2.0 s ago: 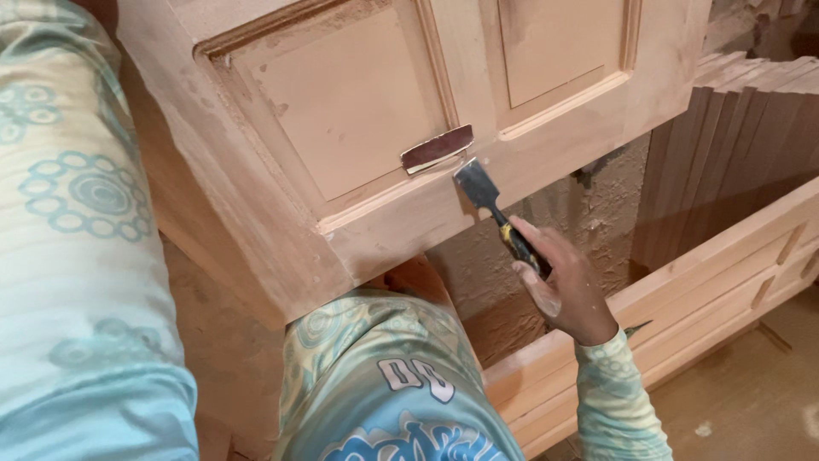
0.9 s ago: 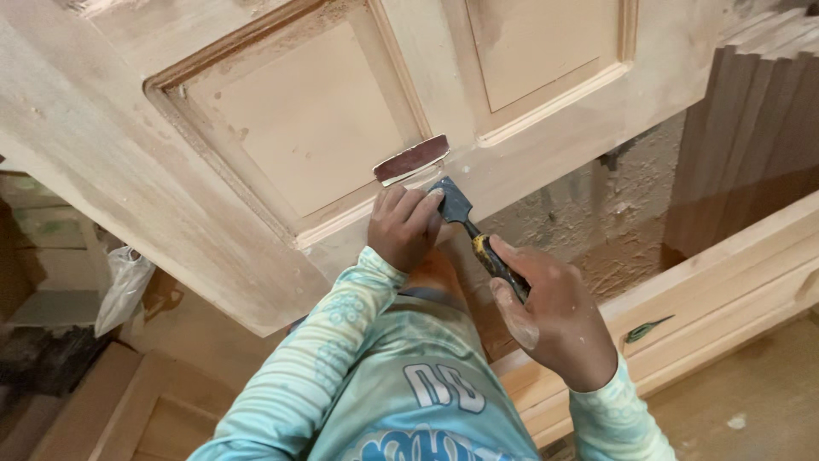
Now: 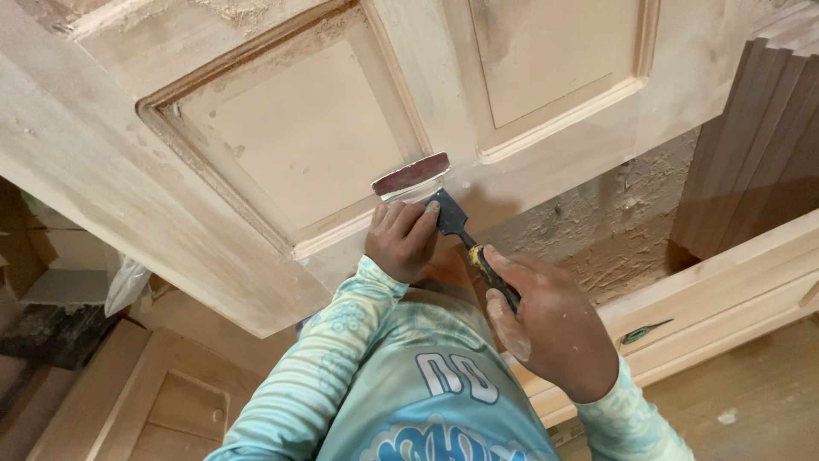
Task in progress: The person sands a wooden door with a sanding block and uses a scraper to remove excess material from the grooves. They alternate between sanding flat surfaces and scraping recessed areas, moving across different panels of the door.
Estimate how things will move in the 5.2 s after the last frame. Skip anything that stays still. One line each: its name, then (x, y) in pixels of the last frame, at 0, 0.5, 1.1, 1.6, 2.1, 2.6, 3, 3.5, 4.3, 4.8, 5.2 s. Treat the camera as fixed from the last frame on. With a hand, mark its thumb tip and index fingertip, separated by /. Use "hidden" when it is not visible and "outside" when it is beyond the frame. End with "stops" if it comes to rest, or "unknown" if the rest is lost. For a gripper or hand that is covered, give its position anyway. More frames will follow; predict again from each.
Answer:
chisel-like scraper with black and yellow handle: (472, 248) (473, 250) (572, 264) (546, 166) (540, 171) (543, 173) (537, 177) (531, 181) (612, 117) (561, 59) (568, 40)
maroon sanding block: (411, 175) (411, 175) (411, 175) (416, 175) (413, 171) (412, 173) (412, 173) (412, 173) (410, 189) (378, 200) (426, 208)
left hand: (434, 224)/(438, 205) (432, 223)/(436, 209) (478, 263)/(479, 250) (410, 199)/(400, 172) (411, 190)/(389, 167) (408, 193)/(386, 170) (408, 193)/(385, 170) (407, 192)/(385, 170) (408, 201)/(401, 185) (381, 222)/(382, 207) (434, 228)/(430, 217)
right hand: (495, 296)/(489, 249) (492, 303)/(485, 259) (526, 252)/(519, 241) (512, 161)/(501, 181) (518, 172)/(498, 189) (525, 153)/(498, 183) (507, 158)/(492, 181) (492, 161)/(485, 179) (579, 125)/(571, 137) (543, 72)/(570, 68) (501, 159)/(501, 147)

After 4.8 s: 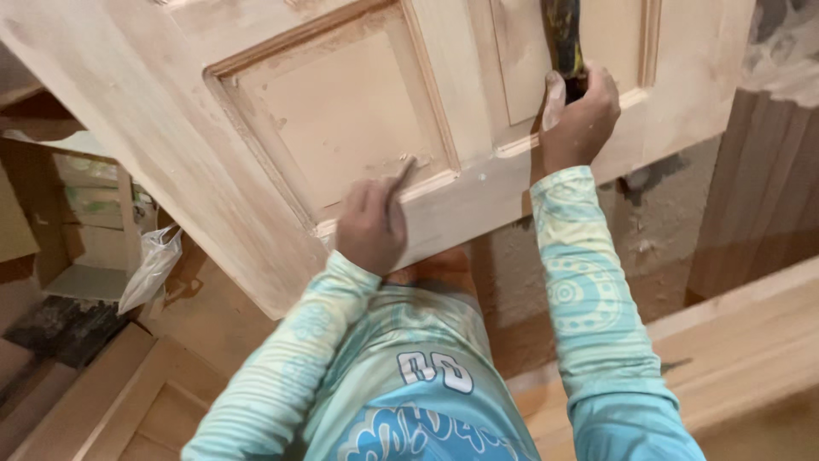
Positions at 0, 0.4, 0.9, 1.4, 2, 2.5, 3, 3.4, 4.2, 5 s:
chisel-like scraper with black and yellow handle: (569, 67) (576, 51) stops
maroon sanding block: (398, 182) (444, 197) (465, 176) (447, 57) (440, 127) (426, 87) (405, 18) (404, 20) outside (476, 103)
left hand: (400, 197)/(403, 181) (449, 208)/(445, 196) (421, 220)/(409, 192) (398, 207)/(387, 188) (401, 174)/(396, 155) (394, 195)/(387, 171) (397, 202)/(389, 183) (393, 203)/(386, 180) (393, 196)/(383, 170) (406, 187)/(400, 153)
right hand: (552, 76)/(577, 73) (513, 140)/(513, 131) (458, 174)/(475, 171) (437, 62)/(459, 50) (431, 101)/(467, 47) (417, 66)/(450, 12) (420, 59)/(451, 0) (419, 51)/outside (398, 19)/outside (467, 109)/(462, 100)

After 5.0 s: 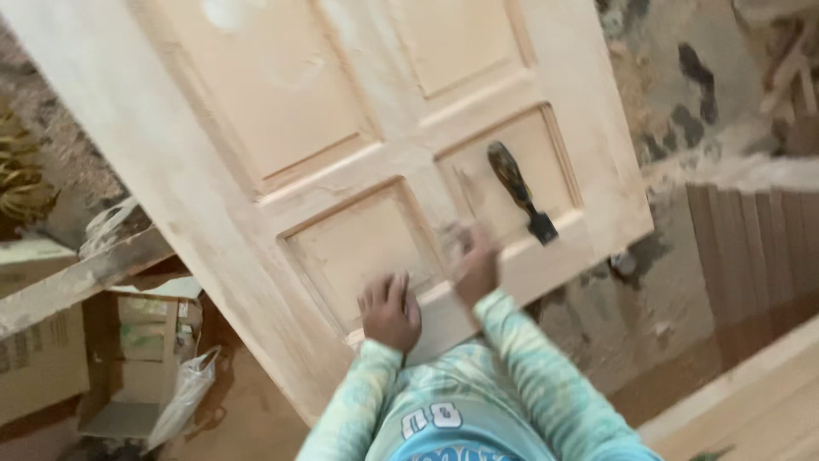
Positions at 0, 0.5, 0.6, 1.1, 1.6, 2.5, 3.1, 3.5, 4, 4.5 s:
chisel-like scraper with black and yellow handle: (521, 195) (521, 195) (521, 195) (521, 195) (521, 195) (565, 157) (513, 158) (503, 149) stops
maroon sanding block: (454, 238) (450, 206) (439, 180) (447, 202) (447, 247) (463, 278) stops
left hand: (413, 300)/(406, 275) (411, 200)/(389, 167) stops
right hand: (449, 243)/(445, 237) (443, 230)/(453, 191) (437, 216)/(447, 177) (465, 229)/(459, 201) (461, 250)/(454, 228) (559, 169)/(551, 156) (505, 163)/(499, 162) (481, 153)/(487, 149) (475, 152)/(481, 149) (472, 156)/(477, 150)

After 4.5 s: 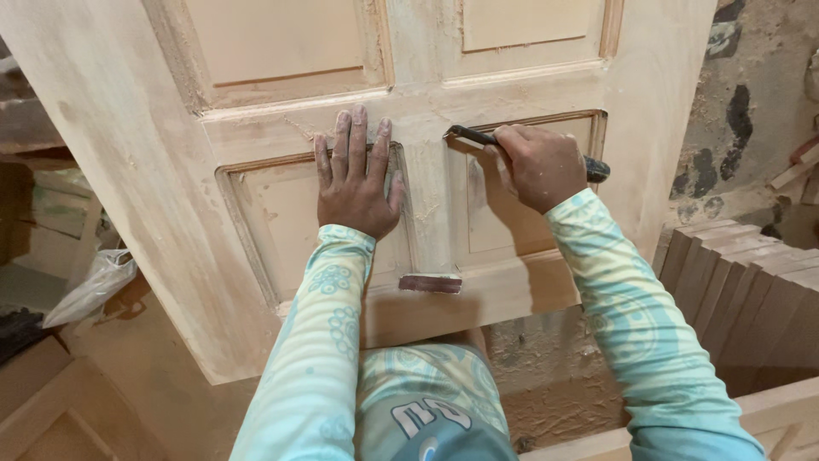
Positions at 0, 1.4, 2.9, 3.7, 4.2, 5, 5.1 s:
chisel-like scraper with black and yellow handle: (527, 150) (463, 189) (532, 180) (631, 153) stops
maroon sanding block: (430, 283) (430, 283) (430, 283) (438, 261) (477, 177) (442, 148) (454, 153)
right hand: (492, 148)/(501, 144) (466, 189)/(467, 154) (539, 171)/(534, 169) (450, 254)/(459, 250) (485, 177)/(486, 158) (455, 152)/(454, 148) (459, 153)/(458, 147)

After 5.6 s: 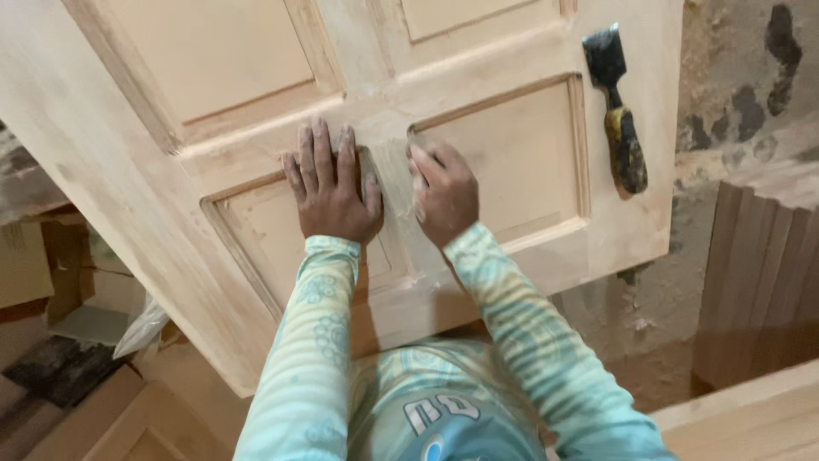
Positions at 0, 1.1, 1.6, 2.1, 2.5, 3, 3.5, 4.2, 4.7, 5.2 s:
chisel-like scraper with black and yellow handle: (617, 111) (617, 111) (622, 113) (620, 165) (642, 138) (632, 136) (642, 128) (657, 118) (634, 136) (649, 123)
maroon sanding block: (412, 141) hidden (516, 161) stops
left hand: (367, 174)/(346, 129) (368, 175)/(348, 129) (368, 170)/(352, 134) (620, 126)/(606, 129) (639, 144)/(596, 103) (640, 145)/(602, 97) (652, 141)/(603, 92) (660, 132)/(607, 89) (644, 140)/(600, 94) (653, 135)/(604, 91)
right hand: (414, 162)/(411, 144) (581, 132)/(582, 133) (611, 103)/(629, 99) (626, 192)/(627, 146) (654, 171)/(653, 117) (653, 168)/(649, 120) (662, 154)/(654, 108) (677, 137)/(667, 94) (645, 162)/(644, 121) (662, 147)/(657, 102)

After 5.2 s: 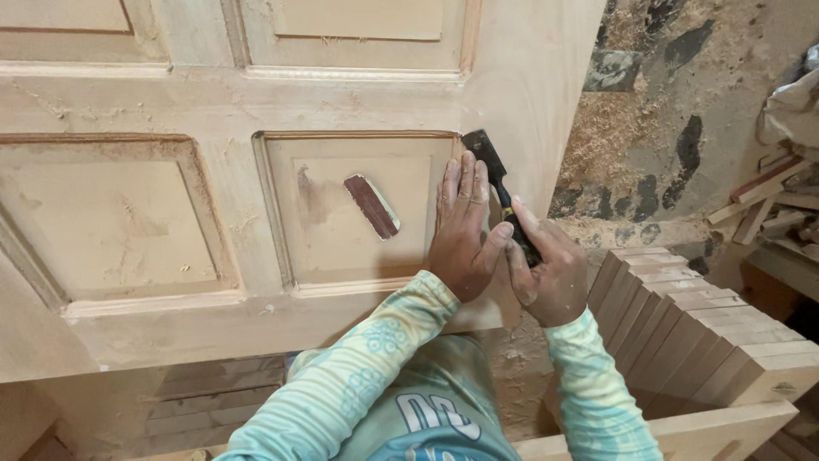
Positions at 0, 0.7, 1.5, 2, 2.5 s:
chisel-like scraper with black and yellow handle: (508, 213) (408, 221) (380, 149) (376, 145) (381, 153)
left hand: (507, 227)/(479, 164) (420, 205)/(421, 214) (405, 153)/(382, 153) (406, 149)/(384, 144) (403, 155)/(380, 154)
right hand: (512, 241)/(518, 196) (414, 251)/(409, 234) (407, 195)/(410, 183) (411, 221)/(414, 213) (415, 227)/(419, 217)

